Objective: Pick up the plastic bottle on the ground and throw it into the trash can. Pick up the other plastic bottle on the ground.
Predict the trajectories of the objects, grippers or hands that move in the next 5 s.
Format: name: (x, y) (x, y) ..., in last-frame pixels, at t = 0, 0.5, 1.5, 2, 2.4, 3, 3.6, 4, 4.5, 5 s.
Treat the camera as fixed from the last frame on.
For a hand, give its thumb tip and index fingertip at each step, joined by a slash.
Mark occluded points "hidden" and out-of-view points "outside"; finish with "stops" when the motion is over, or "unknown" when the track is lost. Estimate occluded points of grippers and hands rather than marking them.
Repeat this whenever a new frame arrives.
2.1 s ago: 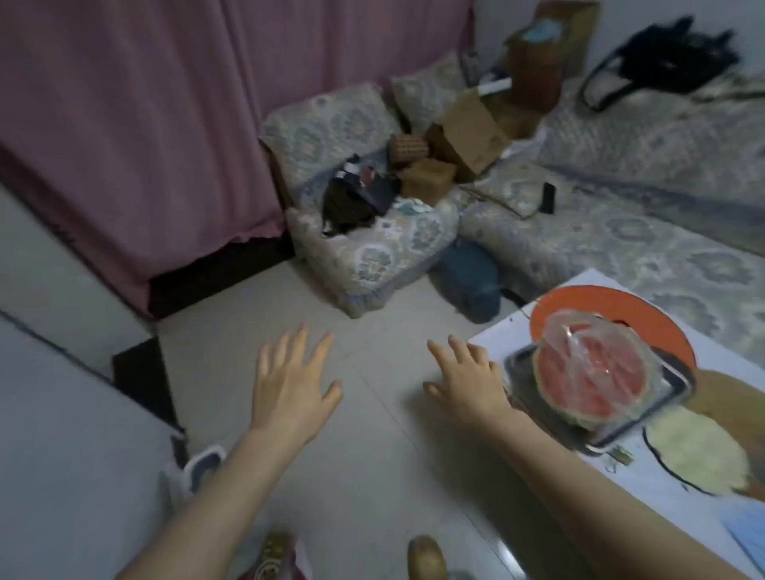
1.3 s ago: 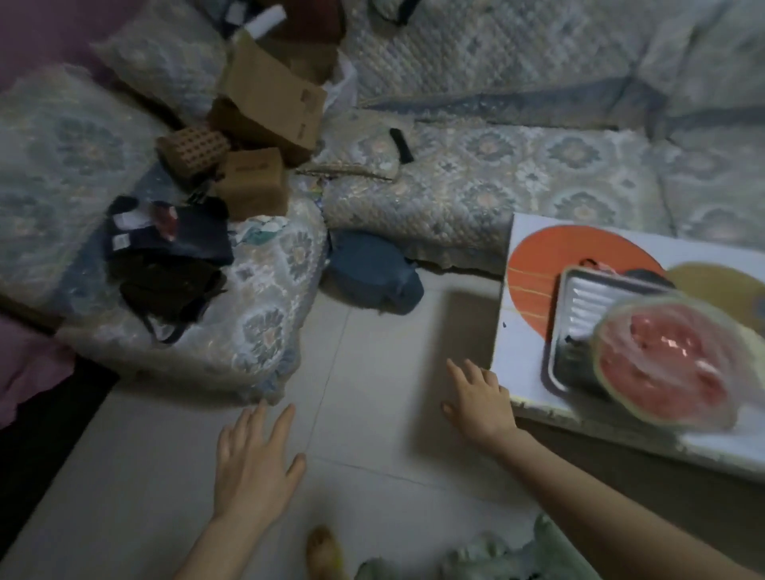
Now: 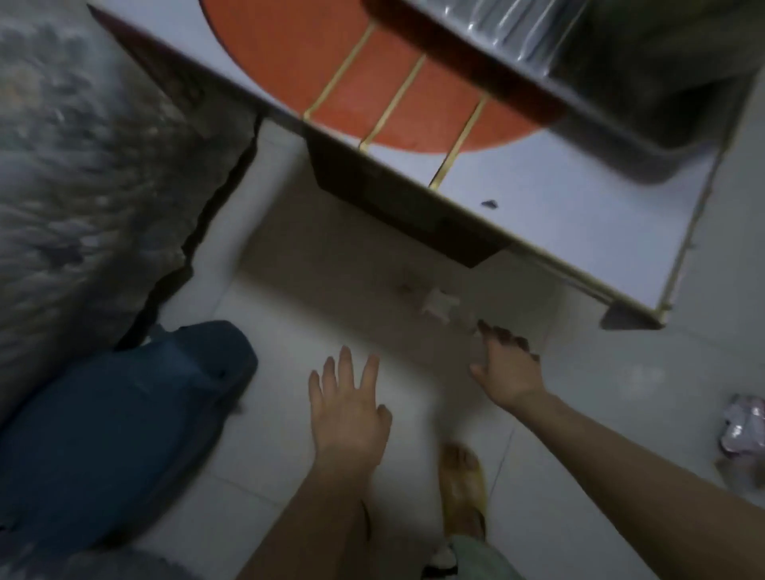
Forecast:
clear plastic bottle with white and orange label: (442, 306) (442, 306) (491, 393) outside outside outside outside outside outside hidden
left hand: (382, 397)/(371, 343) (374, 372)/(365, 337) (455, 425)/(462, 337) outside outside outside outside outside outside outside
right hand: (468, 362)/(480, 320) (424, 323)/(444, 287) (497, 421)/(529, 375) outside outside outside outside outside outside outside

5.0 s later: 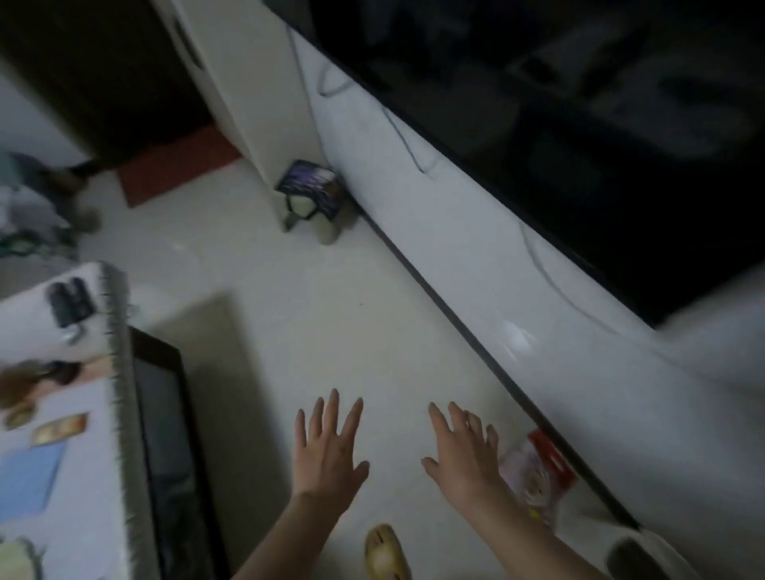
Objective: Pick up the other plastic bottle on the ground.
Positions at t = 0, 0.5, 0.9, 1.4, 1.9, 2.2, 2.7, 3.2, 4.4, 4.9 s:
clear plastic bottle with blue label: hidden hidden (122, 310) (122, 310) (122, 310) (122, 310) (122, 310) (120, 309) outside (119, 86)
left hand: (372, 450)/(357, 389) (188, 273)/(152, 222) (110, 188)/(54, 156) (15, 161)/outside (4, 160)/outside outside (50, 256)/(28, 274) (123, 302)/(116, 313) outside (109, 82)/(124, 76)
right hand: (420, 450)/(431, 398) (235, 256)/(238, 214) (141, 159)/(131, 127) (44, 120)/(32, 97) (7, 122)/outside outside (39, 238)/(21, 249) (107, 278)/(95, 286) outside (31, 121)/(19, 141)

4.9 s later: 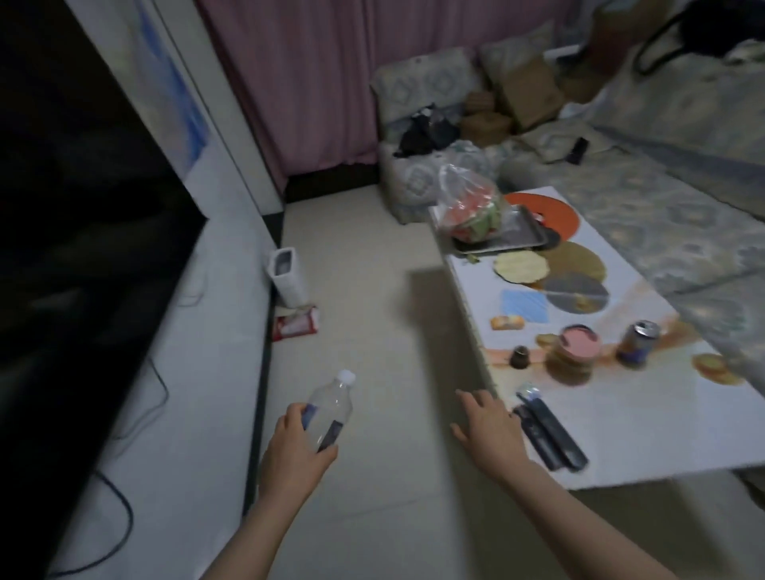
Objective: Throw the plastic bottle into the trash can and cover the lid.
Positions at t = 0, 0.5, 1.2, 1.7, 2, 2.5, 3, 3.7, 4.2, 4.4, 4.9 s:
clear plastic bottle with blue label: (326, 413) (302, 286) (269, 214) (265, 219) (275, 236) (283, 265) (290, 270) (290, 270) (290, 270) (290, 270) hidden
left hand: (338, 441)/(312, 411) (306, 293)/(288, 280) (274, 207)/(259, 205) (269, 205)/(256, 209) (275, 221)/(265, 225) (286, 254)/(273, 258) (277, 243)/(269, 245) (274, 246)/(261, 249) (275, 249)/(262, 255) (280, 249)/(268, 255) (296, 260)/(283, 264)
right hand: (450, 422)/(457, 389) (365, 288)/(373, 274) (313, 196)/(315, 188) (293, 194)/(292, 189) (292, 209)/(291, 207) (304, 242)/(302, 240) (291, 238)/(290, 236) (274, 232)/(271, 231) (274, 241)/(262, 242) (282, 242)/(270, 244) (297, 252)/(285, 255)

